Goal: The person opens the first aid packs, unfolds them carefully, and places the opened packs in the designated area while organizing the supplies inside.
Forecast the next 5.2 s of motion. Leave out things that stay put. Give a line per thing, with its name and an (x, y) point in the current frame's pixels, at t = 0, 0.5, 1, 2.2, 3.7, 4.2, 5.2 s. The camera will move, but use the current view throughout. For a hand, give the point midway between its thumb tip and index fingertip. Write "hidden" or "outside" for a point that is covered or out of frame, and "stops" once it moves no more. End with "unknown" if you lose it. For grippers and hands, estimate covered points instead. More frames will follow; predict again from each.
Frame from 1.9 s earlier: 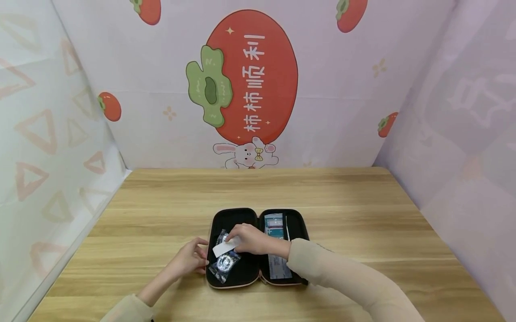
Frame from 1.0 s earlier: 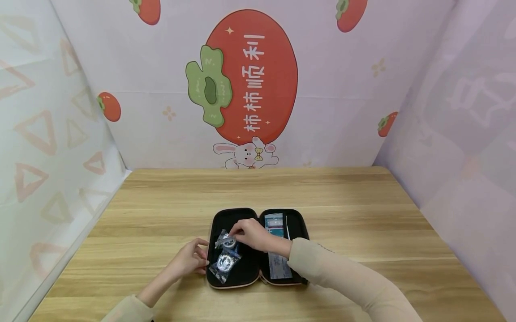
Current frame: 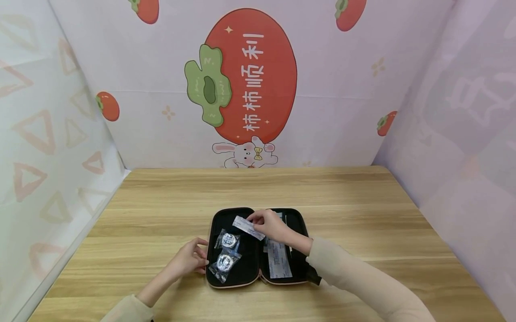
flat white sachet: (248, 227) (260, 227) (276, 228) (297, 242) (295, 248) stops
right hand: (250, 224) (263, 224) (279, 225) (302, 240) (300, 247) (298, 245) (297, 240)

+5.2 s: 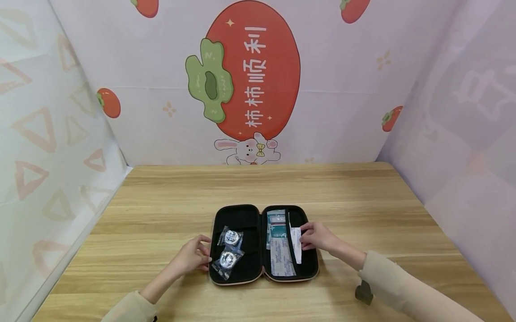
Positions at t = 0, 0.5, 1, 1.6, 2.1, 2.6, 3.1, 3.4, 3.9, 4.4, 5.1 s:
left hand: (210, 254) (210, 254) (210, 254) (210, 254) (209, 254) (210, 254) (209, 254) (208, 253) (215, 246) (226, 254) (232, 262)
right hand: (300, 238) (297, 249) (293, 246) (294, 245) (299, 240) (309, 233) (313, 234) stops

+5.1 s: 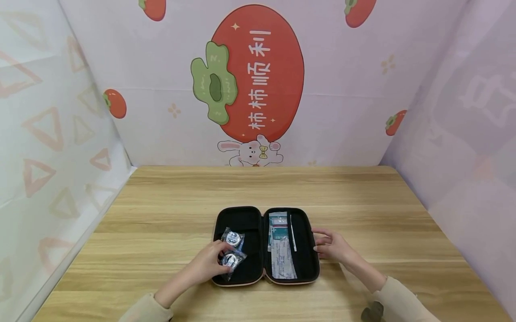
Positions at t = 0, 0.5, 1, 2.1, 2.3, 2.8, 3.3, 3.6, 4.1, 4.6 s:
tape roll in clear wrapper: (231, 261) (232, 261) (232, 261) (234, 244) (234, 244) (235, 246) (236, 249) (236, 254) (237, 259) (236, 264)
left hand: (233, 263) (234, 261) (233, 256) (236, 240) (236, 240) (238, 241) (237, 245) (236, 249) (237, 254) (238, 259)

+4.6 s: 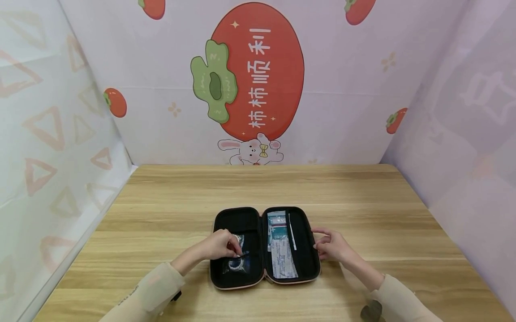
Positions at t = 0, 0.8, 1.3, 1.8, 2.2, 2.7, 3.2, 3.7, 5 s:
left hand: (238, 258) (240, 258) (238, 254) (231, 243) (230, 243) (231, 246) (235, 246) (238, 242) (238, 232)

